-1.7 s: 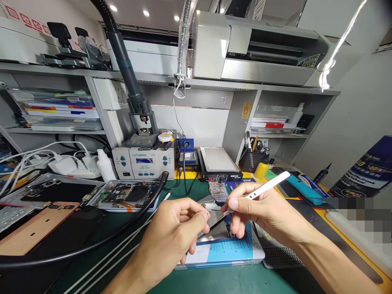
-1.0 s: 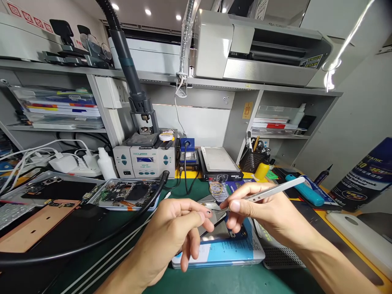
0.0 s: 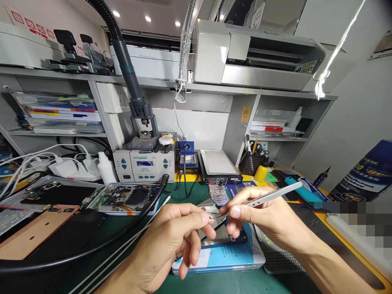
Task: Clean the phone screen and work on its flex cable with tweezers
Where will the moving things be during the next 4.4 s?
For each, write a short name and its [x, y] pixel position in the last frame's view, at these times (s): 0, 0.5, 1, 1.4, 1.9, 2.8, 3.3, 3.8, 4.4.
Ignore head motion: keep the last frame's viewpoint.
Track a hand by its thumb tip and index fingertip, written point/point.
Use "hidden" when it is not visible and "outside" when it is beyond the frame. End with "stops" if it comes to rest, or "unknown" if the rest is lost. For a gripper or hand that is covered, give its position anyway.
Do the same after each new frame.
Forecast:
small flex cable component: [211, 217] [210, 218] [203, 212] [206, 214] [206, 216] stops
left hand: [210, 213]/[215, 232] [211, 212]/[212, 235] [206, 220]/[203, 232] [208, 211]/[210, 230] [209, 212]/[208, 233] [207, 213]/[207, 234] [208, 213]/[208, 237] [210, 215]/[209, 238] [210, 216]/[210, 238]

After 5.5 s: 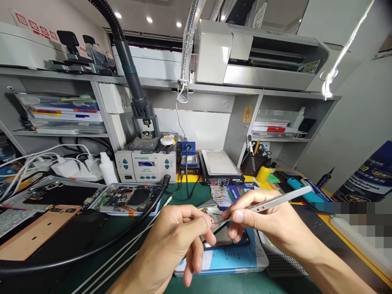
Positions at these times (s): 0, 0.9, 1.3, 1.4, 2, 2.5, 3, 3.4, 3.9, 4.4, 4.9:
silver metal tweezers: [263, 207] [260, 204] [265, 205] [263, 205] [264, 205] [271, 208] [269, 207] [267, 207] [267, 205] [268, 208] [275, 215]
left hand: [215, 216]/[215, 241] [216, 222]/[215, 238] [212, 219]/[212, 241] [212, 219]/[212, 241] [215, 217]/[216, 242] [215, 217]/[215, 234] [213, 218]/[212, 234] [215, 220]/[214, 236] [214, 221]/[216, 231] [212, 212]/[215, 234] [210, 204]/[212, 231]
right hand: [232, 214]/[230, 217] [231, 212]/[232, 216] [233, 214]/[232, 216] [233, 214]/[231, 216] [232, 213]/[231, 215] [231, 213]/[231, 218] [232, 215]/[232, 218] [232, 213]/[232, 217] [231, 212]/[230, 217] [230, 213]/[230, 219] [229, 221]/[229, 226]

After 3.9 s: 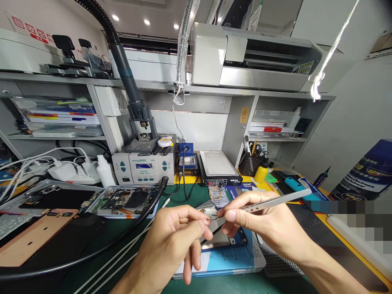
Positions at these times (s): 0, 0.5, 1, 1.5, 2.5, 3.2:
silver metal tweezers: [262, 206] [262, 208] [269, 215] [272, 219] [276, 221] [277, 198]
small flex cable component: [208, 220] [206, 216] [205, 216] [208, 217] [205, 215] [198, 212]
left hand: [210, 222]/[213, 232] [208, 214]/[212, 235] [206, 206]/[208, 232] [207, 209]/[208, 237] [204, 206]/[204, 232] [192, 194]/[198, 216]
right hand: [226, 213]/[226, 218] [225, 214]/[226, 220] [224, 222]/[225, 227] [224, 223]/[223, 228] [226, 223]/[225, 226] [232, 190]/[229, 193]

